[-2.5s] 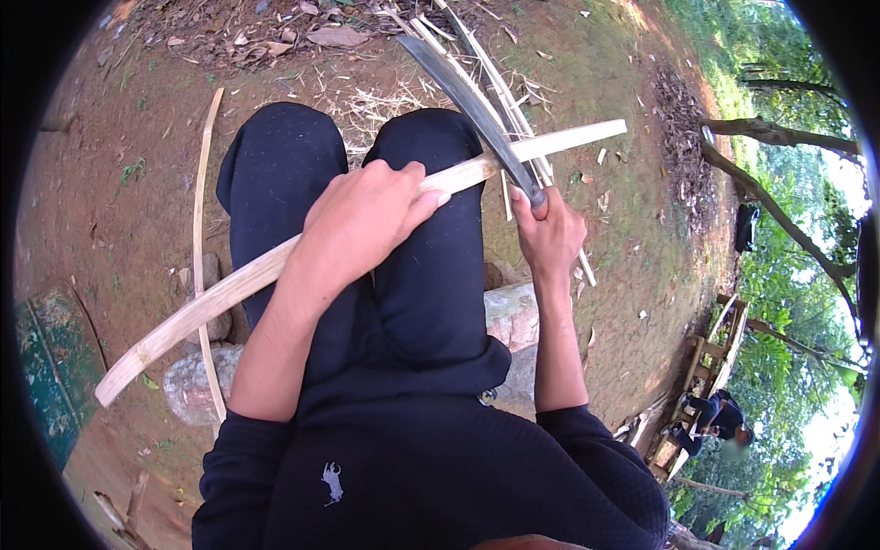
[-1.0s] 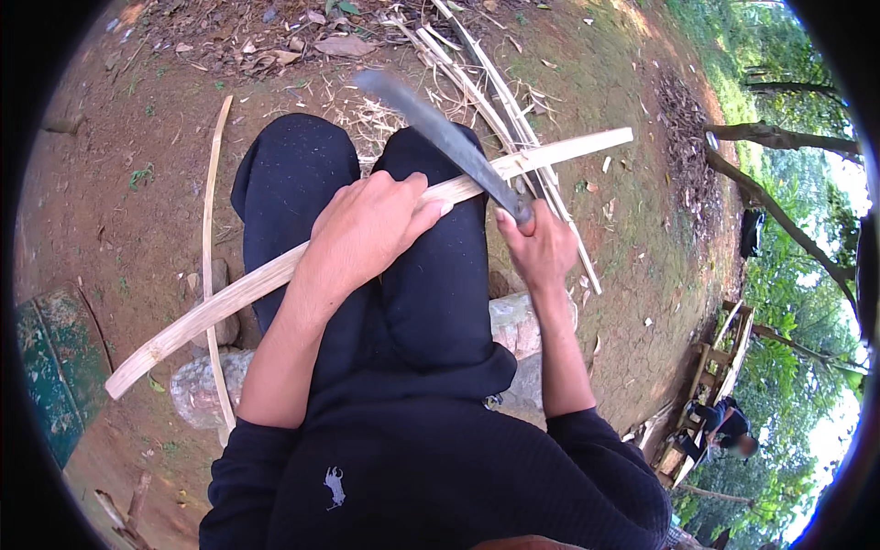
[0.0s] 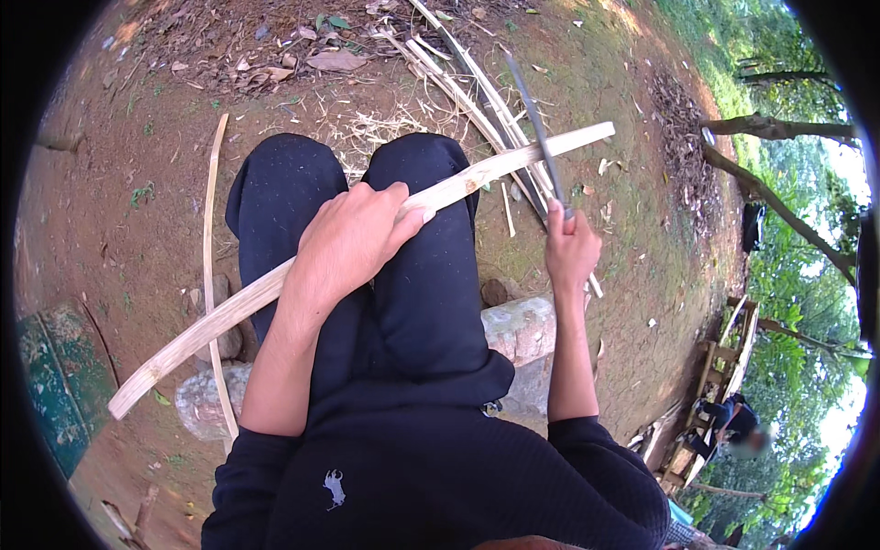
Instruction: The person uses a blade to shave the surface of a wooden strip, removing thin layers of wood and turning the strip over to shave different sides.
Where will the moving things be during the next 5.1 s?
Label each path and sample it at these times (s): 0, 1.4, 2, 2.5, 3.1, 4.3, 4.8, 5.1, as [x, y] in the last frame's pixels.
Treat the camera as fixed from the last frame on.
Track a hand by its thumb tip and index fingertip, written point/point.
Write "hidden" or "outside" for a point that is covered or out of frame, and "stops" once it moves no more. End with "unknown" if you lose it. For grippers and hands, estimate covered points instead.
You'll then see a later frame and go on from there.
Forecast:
wide pale wooden strip: [355, 231] [359, 232] [367, 236] [382, 236] [350, 243] [355, 242] [350, 241] [357, 239]
machete: [539, 135] [619, 151] [459, 162] [429, 164] [513, 124] [458, 147] [465, 151] [448, 143]
right hand: [551, 202]/[559, 227] [608, 204]/[597, 237] [492, 239]/[523, 252] [474, 233]/[514, 254] [531, 185]/[556, 222] [491, 211]/[528, 237] [493, 221]/[525, 248] [479, 213]/[516, 242]

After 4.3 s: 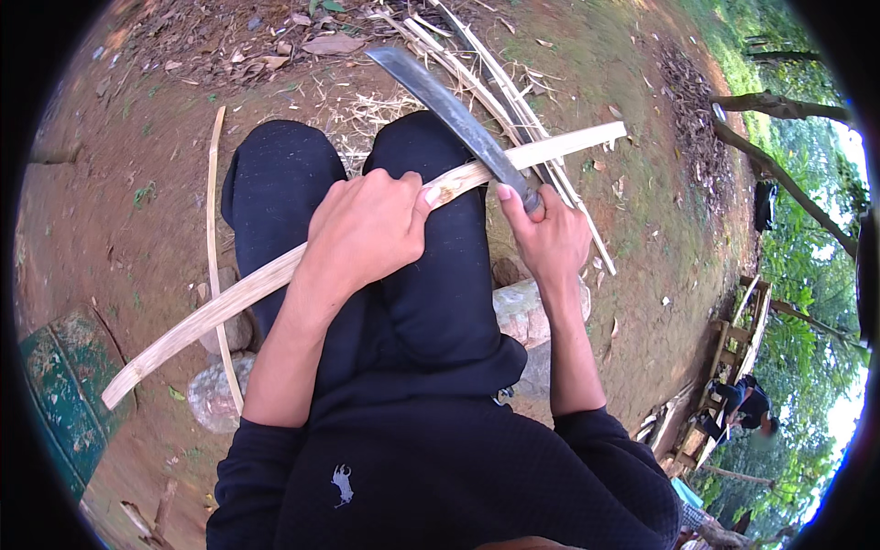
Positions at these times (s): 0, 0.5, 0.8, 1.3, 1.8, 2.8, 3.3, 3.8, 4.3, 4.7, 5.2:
machete: [461, 124] [468, 128] [450, 120] [450, 128] [460, 124] [459, 131] [493, 121] [525, 116] [544, 116] [455, 112] [605, 130]
left hand: [428, 194]/[403, 207] [429, 196]/[400, 211] [435, 192]/[405, 205] [428, 196]/[395, 210] [426, 196]/[396, 208] [425, 201]/[389, 212] [439, 198]/[401, 208] [430, 199]/[391, 209] [427, 198]/[386, 211] [427, 200]/[388, 213] [409, 201]/[369, 216]
right hand: [497, 190]/[537, 216] [501, 200]/[535, 227] [485, 192]/[525, 221] [488, 201]/[522, 219] [497, 198]/[524, 221] [499, 204]/[523, 227] [515, 190]/[542, 219] [543, 186]/[557, 218] [557, 184]/[559, 221] [490, 185]/[525, 215] [606, 167]/[604, 205]

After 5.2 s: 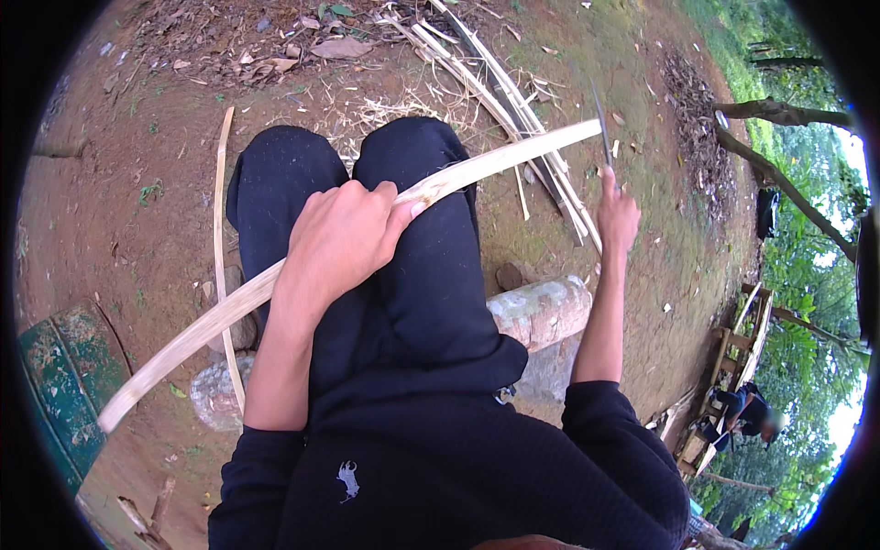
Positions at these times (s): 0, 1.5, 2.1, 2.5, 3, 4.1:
wide pale wooden strip: [346, 231] [382, 221] [361, 228] [374, 225] [354, 232] [175, 232]
machete: [604, 135] [453, 124] [545, 115] [442, 127] [611, 138] [582, 125]
left hand: [413, 204]/[374, 219] [430, 203]/[396, 215] [423, 202]/[387, 212] [426, 206]/[389, 217] [424, 203]/[385, 218] [184, 210]/[174, 217]
right hand: [605, 171]/[603, 209] [491, 201]/[512, 221] [555, 172]/[562, 201] [479, 197]/[509, 216] [607, 183]/[602, 211] [588, 179]/[558, 210]

